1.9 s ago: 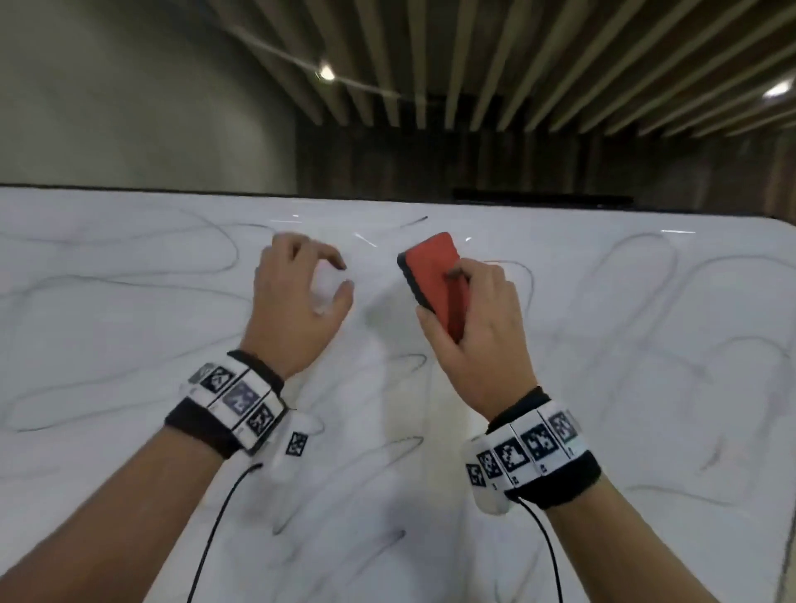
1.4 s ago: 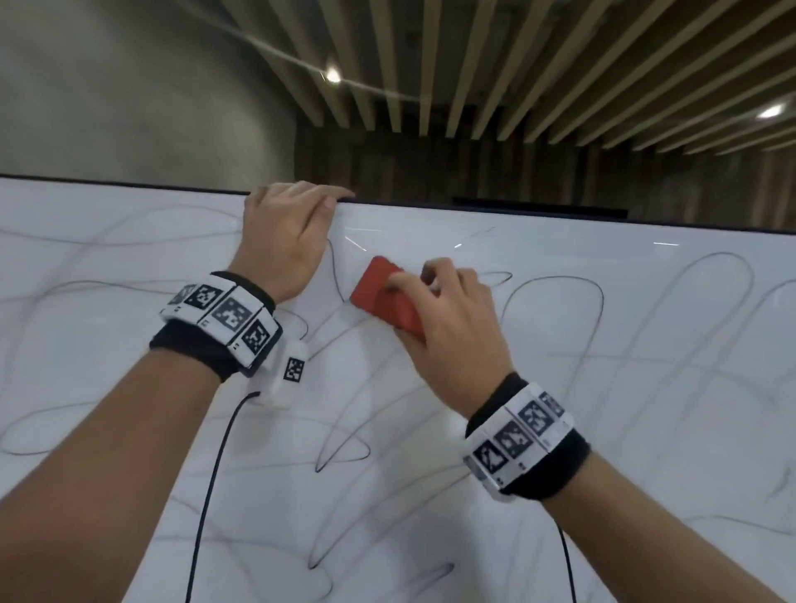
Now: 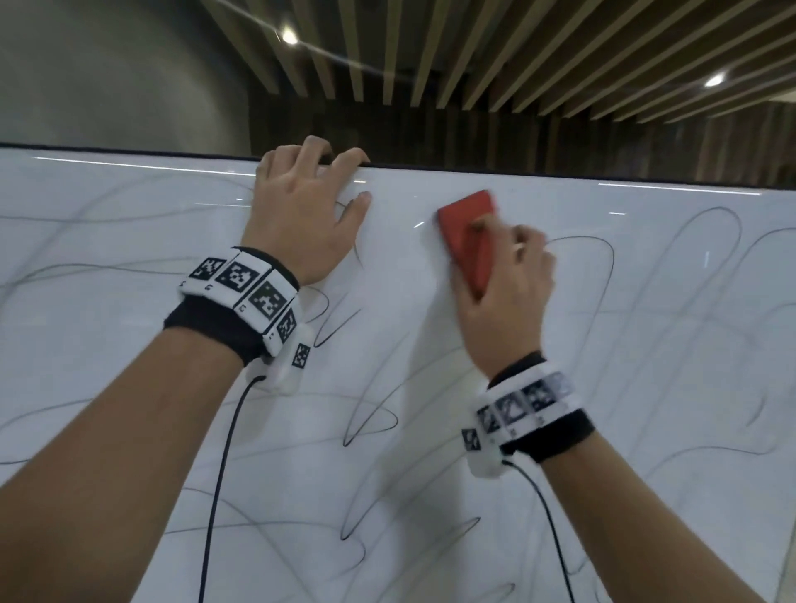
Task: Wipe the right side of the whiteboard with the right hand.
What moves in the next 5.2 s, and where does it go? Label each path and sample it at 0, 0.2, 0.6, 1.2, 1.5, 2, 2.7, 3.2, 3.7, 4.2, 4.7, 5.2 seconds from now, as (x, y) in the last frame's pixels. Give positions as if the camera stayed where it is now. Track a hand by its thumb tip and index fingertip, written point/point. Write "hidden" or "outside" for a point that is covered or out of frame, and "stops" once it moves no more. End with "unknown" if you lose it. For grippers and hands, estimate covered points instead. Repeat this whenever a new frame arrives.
red whiteboard eraser: (473, 241) (397, 315) (409, 325) (577, 211) (476, 318) (524, 266) (536, 334) (545, 351) (693, 251) (746, 223) (719, 234) outside
left hand: (360, 192)/(354, 161) (362, 190)/(354, 160) (364, 192)/(351, 161) (367, 192)/(349, 162) (378, 190)/(365, 157) (428, 210)/(453, 163) (438, 201)/(449, 163) (495, 210)/(495, 168) (551, 245)/(536, 185) stops
right hand: (455, 269)/(475, 228) (405, 332)/(393, 300) (417, 339)/(401, 314) (558, 235)/(583, 194) (486, 333)/(476, 307) (526, 290)/(528, 253) (550, 342)/(533, 322) (557, 363)/(537, 343) (675, 276)/(691, 234) (718, 240)/(751, 197) (701, 258)/(723, 215) (787, 246)/outside

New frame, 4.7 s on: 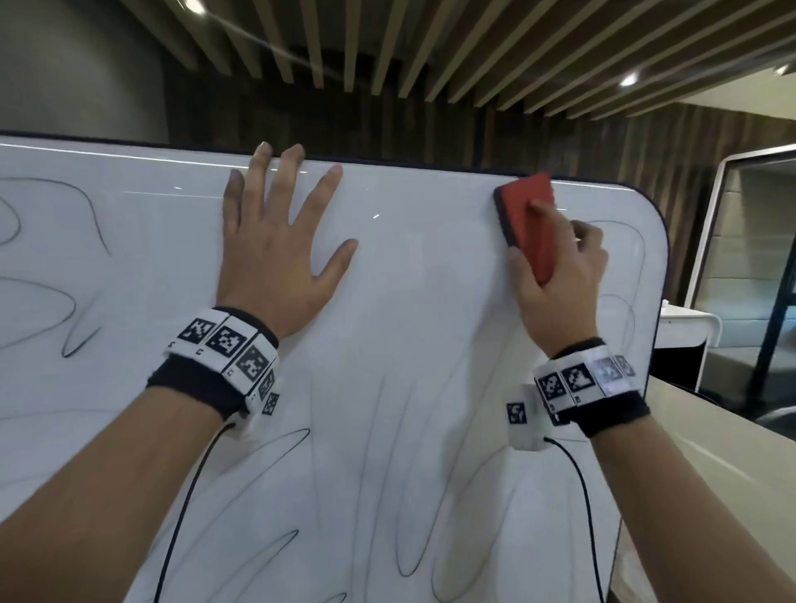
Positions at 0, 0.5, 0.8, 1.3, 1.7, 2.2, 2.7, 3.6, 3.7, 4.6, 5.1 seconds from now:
red whiteboard eraser: (529, 226) (619, 225) (498, 284) (527, 289) (501, 317) (546, 308) (642, 333) (584, 347) (588, 341) (637, 442) (600, 437)
left hand: (345, 234)/(325, 168) (348, 234)/(326, 171) (424, 273)/(417, 212) (420, 277)/(406, 217) (418, 274)/(404, 217) (420, 278)/(405, 219) (415, 309)/(404, 248) (417, 320)/(403, 259) (418, 324)/(404, 263) (425, 360)/(404, 302) (422, 365)/(403, 309)
right hand: (514, 252)/(532, 207) (597, 239)/(631, 199) (502, 306)/(499, 268) (527, 315)/(532, 275) (509, 340)/(503, 303) (544, 332)/(557, 290) (613, 346)/(642, 316) (563, 364)/(586, 333) (560, 354)/(591, 326) (619, 441)/(658, 434) (580, 436)/(621, 427)

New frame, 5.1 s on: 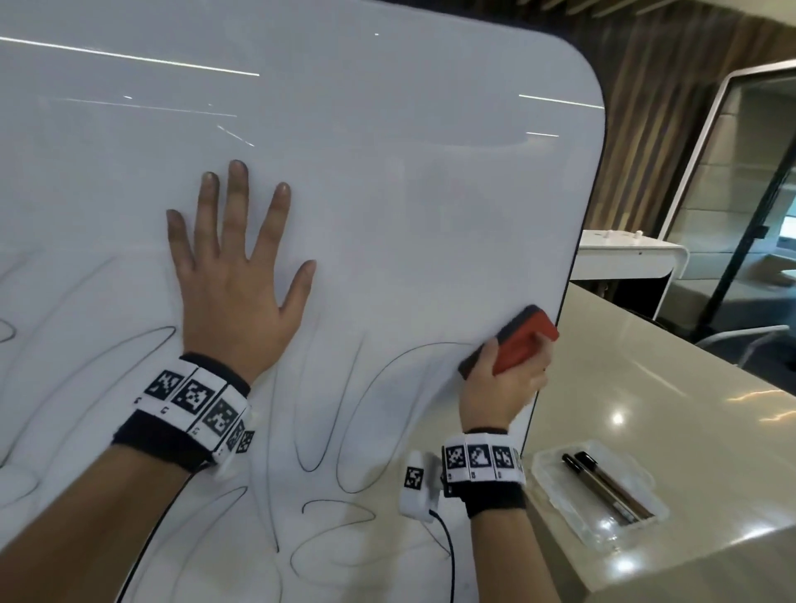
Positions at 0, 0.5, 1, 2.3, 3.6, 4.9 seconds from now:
red whiteboard eraser: (512, 342) (498, 368) (464, 379) (282, 299) (240, 265) (33, 387)
left hand: (305, 257)/(273, 186) (302, 264)/(273, 195) (279, 285)/(265, 208) (36, 245)/outside outside outside
right hand: (492, 341)/(536, 332) (478, 362)/(523, 359) (444, 378)/(488, 374) (276, 332)/(291, 289) (223, 299)/(242, 253) (66, 401)/(8, 390)

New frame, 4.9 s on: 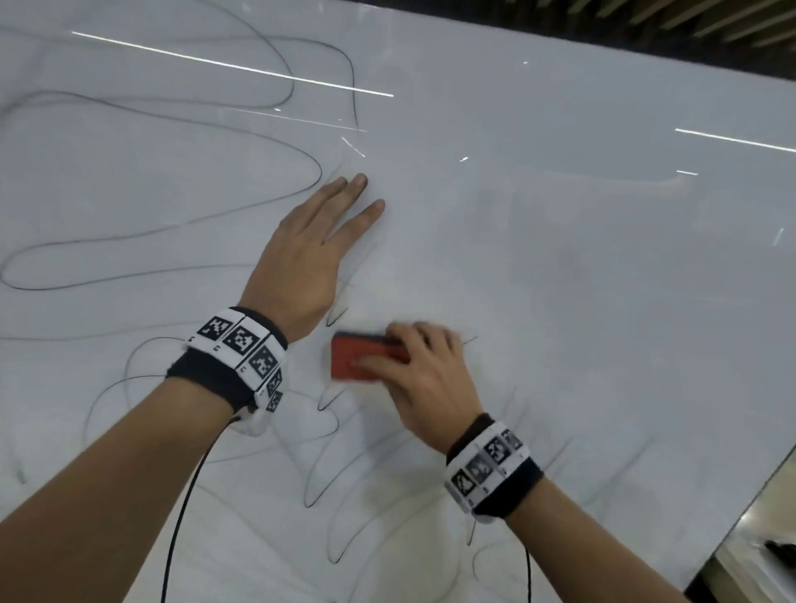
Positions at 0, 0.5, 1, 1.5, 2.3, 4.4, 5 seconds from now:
red whiteboard eraser: (374, 356) (422, 357) (474, 320) (488, 356) (486, 451) (692, 509) (659, 501)
left hand: (319, 254)/(370, 197) (335, 253)/(371, 204) (383, 264)/(373, 204) (404, 273)/(378, 211) (441, 327)/(444, 280) (556, 391)/(566, 352) (556, 392)/(561, 352)
right hand: (390, 371)/(364, 355) (426, 382)/(414, 354) (474, 347)/(469, 319) (491, 378)/(486, 355) (503, 467)/(486, 450) (681, 496)/(721, 510) unknown

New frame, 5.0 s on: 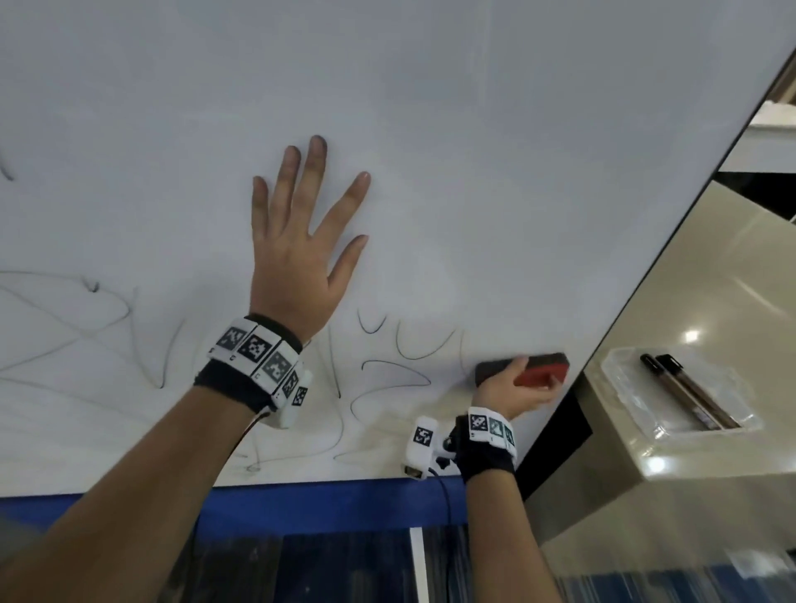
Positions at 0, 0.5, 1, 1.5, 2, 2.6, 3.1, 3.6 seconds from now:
red whiteboard eraser: (511, 332) (479, 330) (479, 376) (455, 372) (358, 313) (244, 391) (260, 350) (365, 362)
left hand: (358, 227)/(352, 172) (357, 227)/(351, 174) (342, 245)/(347, 183) (317, 249)/(345, 201) (153, 244)/(116, 184) (113, 247)/(112, 194) (130, 248)/(120, 196) (155, 254)/(125, 200)

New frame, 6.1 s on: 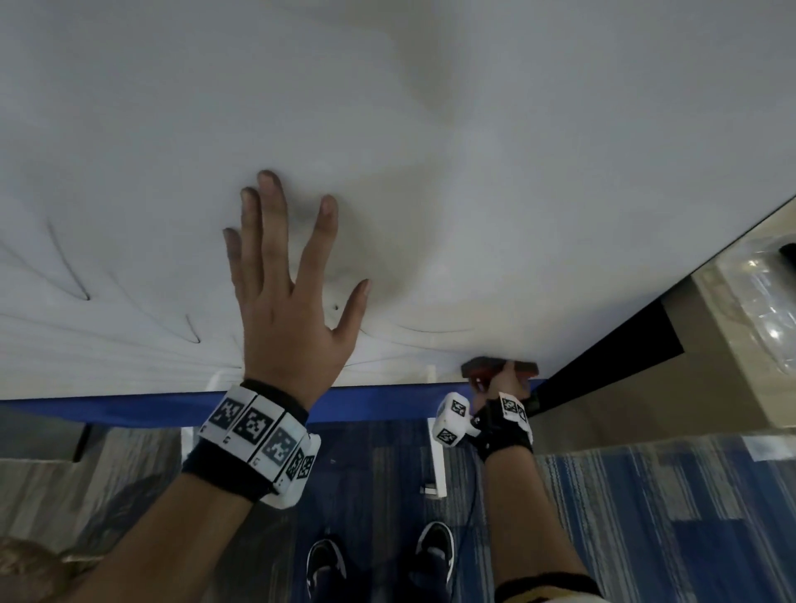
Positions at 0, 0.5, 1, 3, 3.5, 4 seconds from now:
red whiteboard eraser: (499, 370) (529, 374) (356, 304) (437, 362) (442, 378) (383, 366)
left hand: (369, 281)/(328, 210) (250, 286)/(209, 214) (251, 273)/(202, 206) (265, 294)/(237, 245) (234, 287)/(213, 240) (245, 288)/(215, 242)
right hand: (506, 359)/(503, 365) (530, 368)/(545, 383) (337, 316)/(358, 299) (427, 351)/(448, 360) (430, 374)/(454, 383) (375, 364)/(400, 366)

